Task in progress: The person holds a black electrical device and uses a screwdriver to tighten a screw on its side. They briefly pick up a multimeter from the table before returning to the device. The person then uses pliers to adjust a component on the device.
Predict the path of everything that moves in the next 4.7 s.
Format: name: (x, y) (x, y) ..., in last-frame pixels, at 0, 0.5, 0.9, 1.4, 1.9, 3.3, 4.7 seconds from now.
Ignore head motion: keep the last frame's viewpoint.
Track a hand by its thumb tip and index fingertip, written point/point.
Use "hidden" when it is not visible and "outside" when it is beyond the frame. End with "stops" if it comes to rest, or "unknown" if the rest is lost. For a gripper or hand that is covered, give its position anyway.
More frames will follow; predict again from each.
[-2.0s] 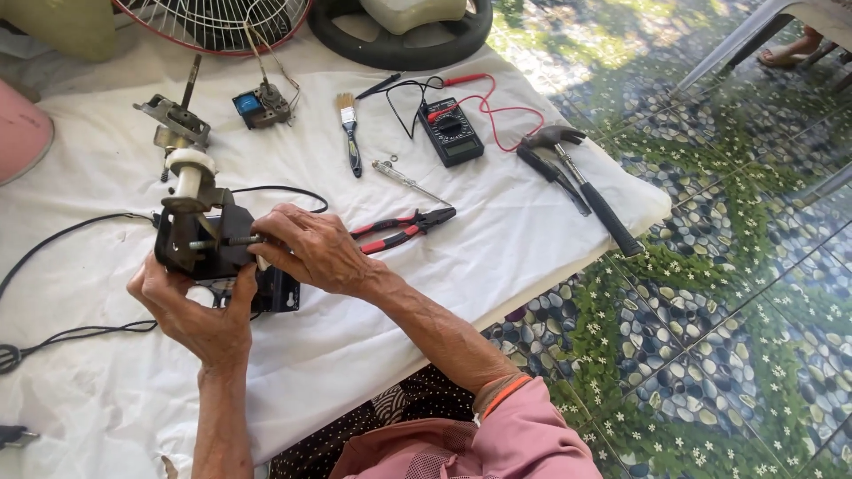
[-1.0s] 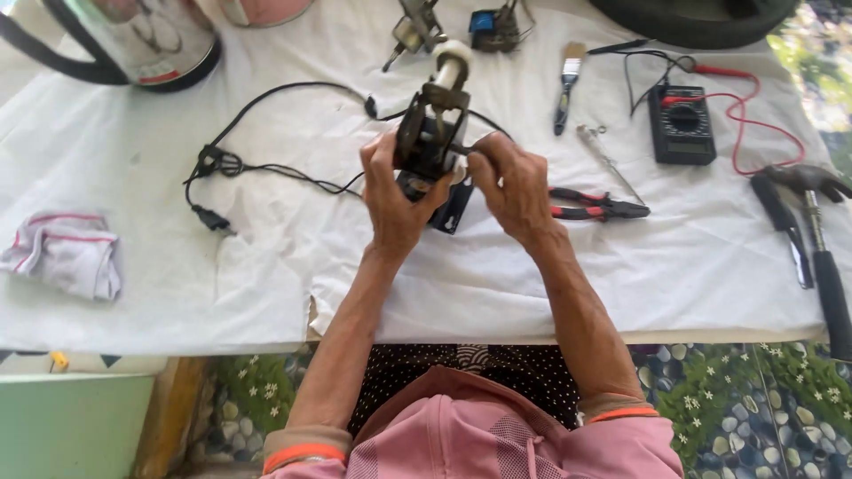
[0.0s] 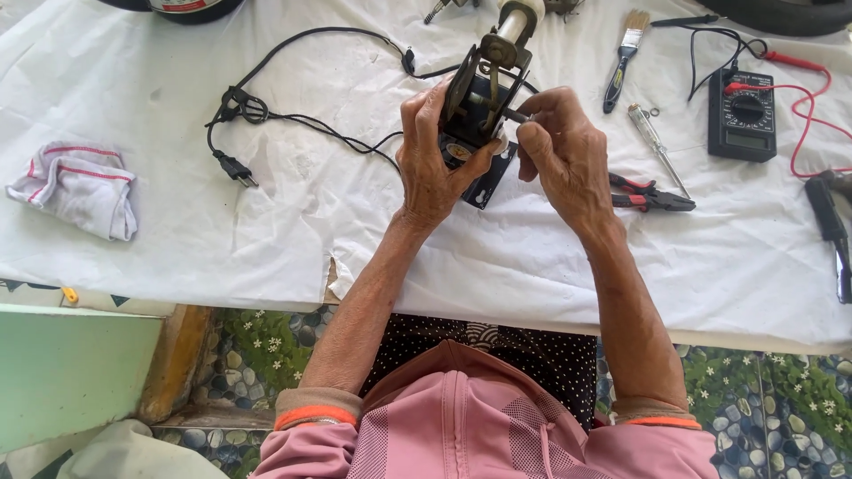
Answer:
right hand: (526, 114)/(523, 127) (516, 121)/(531, 120) (530, 113)/(523, 140) (559, 110)/(540, 137) (519, 133)/(549, 117) (524, 111)/(522, 142) (529, 104)/(515, 155)

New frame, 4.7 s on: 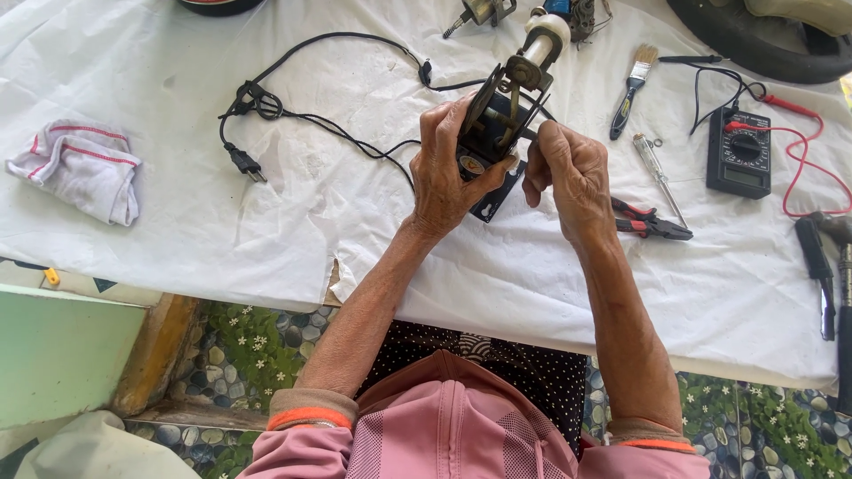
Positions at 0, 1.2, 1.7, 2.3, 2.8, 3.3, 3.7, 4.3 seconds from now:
right hand: (548, 125)/(529, 172) (544, 124)/(528, 167) (533, 136)/(540, 151) (540, 135)/(540, 146) (533, 140)/(541, 144) (548, 120)/(527, 165) (530, 138)/(540, 149) (539, 130)/(527, 153)

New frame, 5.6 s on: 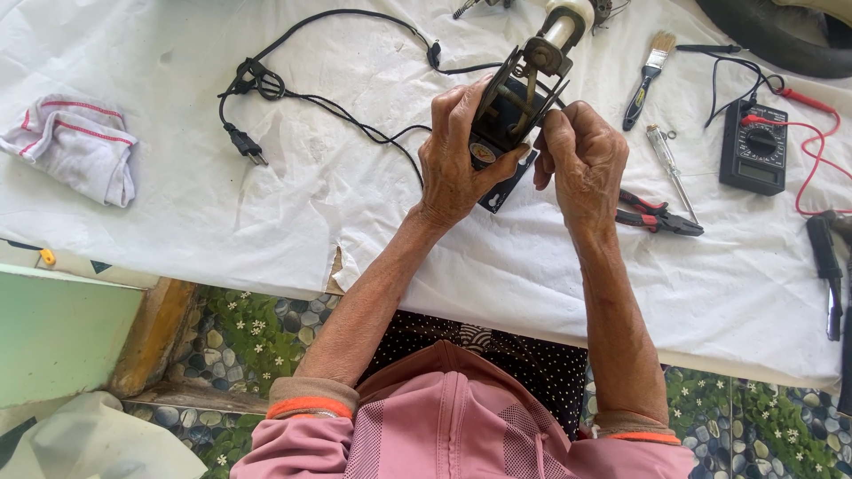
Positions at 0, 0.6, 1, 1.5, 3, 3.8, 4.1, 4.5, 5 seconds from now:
right hand: (553, 113)/(553, 153) (541, 116)/(554, 139) (541, 121)/(556, 134) (547, 123)/(555, 131) (546, 130)/(562, 125) (540, 116)/(551, 134) (559, 103)/(542, 155) (547, 130)/(557, 131) (545, 126)/(549, 136)

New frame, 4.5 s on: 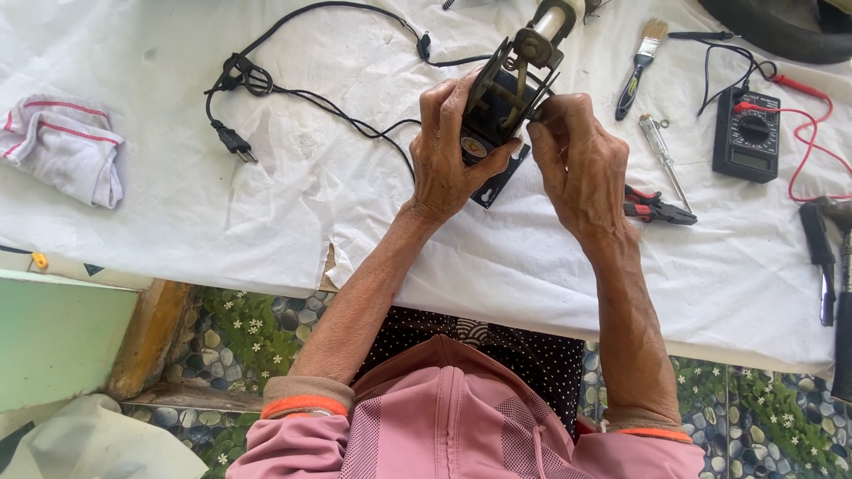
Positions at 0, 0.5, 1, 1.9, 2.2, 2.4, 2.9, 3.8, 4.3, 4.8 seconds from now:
red and black pliers: (650, 208) (650, 208) (650, 208) (650, 208) (650, 208) (650, 208) (650, 208) (650, 208) (643, 202) (677, 201)
right hand: (538, 122)/(548, 122) (535, 118)/(540, 128) (543, 114)/(539, 131) (539, 114)/(539, 129) (541, 110)/(537, 137) (538, 115)/(548, 119) (534, 116)/(547, 116) (578, 130)/(575, 138) (592, 190)/(598, 162) (692, 162)/(715, 136)

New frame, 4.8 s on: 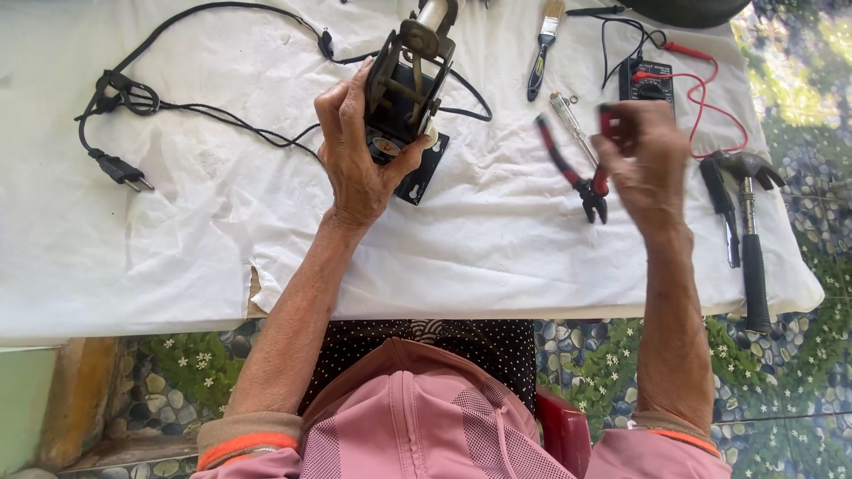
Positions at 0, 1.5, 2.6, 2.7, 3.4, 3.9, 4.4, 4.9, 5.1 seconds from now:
red and black pliers: (586, 176) (597, 228) (510, 152) (508, 151) (501, 148) (493, 160) (499, 152) (501, 152) (489, 155)
right hand: (597, 135)/(612, 109) (600, 250)/(614, 215) (505, 200)/(535, 194) (505, 198)/(533, 194) (504, 201)/(524, 194) (511, 214)/(518, 206) (502, 200)/(526, 192) (511, 207)/(526, 195) (523, 205)/(515, 201)

